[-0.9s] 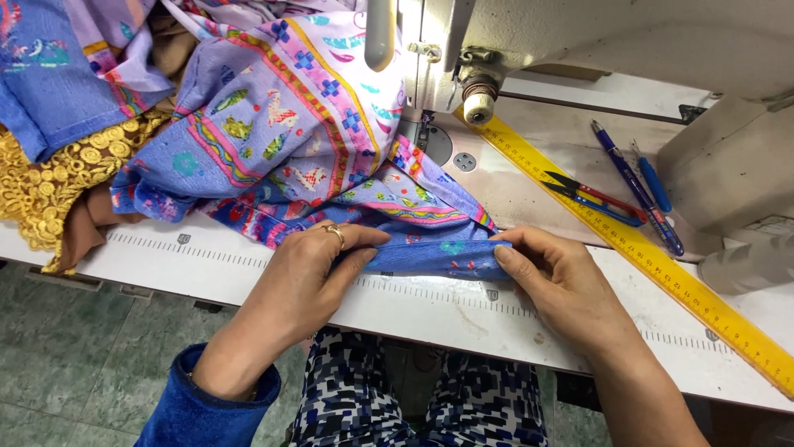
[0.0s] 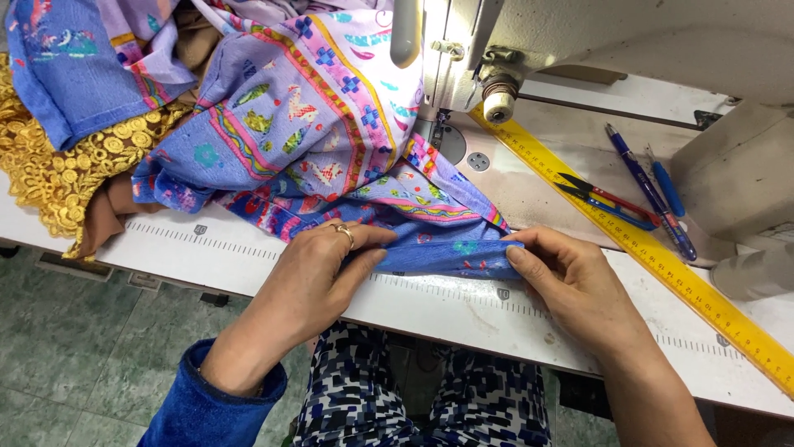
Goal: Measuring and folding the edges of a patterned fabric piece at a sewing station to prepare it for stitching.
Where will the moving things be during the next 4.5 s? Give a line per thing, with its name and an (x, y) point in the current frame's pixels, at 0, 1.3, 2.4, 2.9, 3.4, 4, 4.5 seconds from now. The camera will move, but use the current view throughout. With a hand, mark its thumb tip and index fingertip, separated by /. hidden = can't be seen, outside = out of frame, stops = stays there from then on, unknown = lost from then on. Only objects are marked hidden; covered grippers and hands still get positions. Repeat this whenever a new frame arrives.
blue and lilac patterned fabric: (329, 155) (436, 105) (324, 159) (329, 163) (329, 165) (302, 139) (309, 164)
left hand: (384, 255)/(396, 236) (384, 0)/outside (304, 240)/(331, 214) (305, 240)/(324, 223) (318, 205)/(326, 207) (176, 134)/(176, 133) (347, 238)/(325, 200)
right hand: (508, 254)/(495, 253) (379, 278)/(405, 289) (600, 269)/(579, 249) (671, 222)/(652, 225) (624, 262)/(612, 280) (505, 335)/(474, 289) (463, 234)/(468, 241)

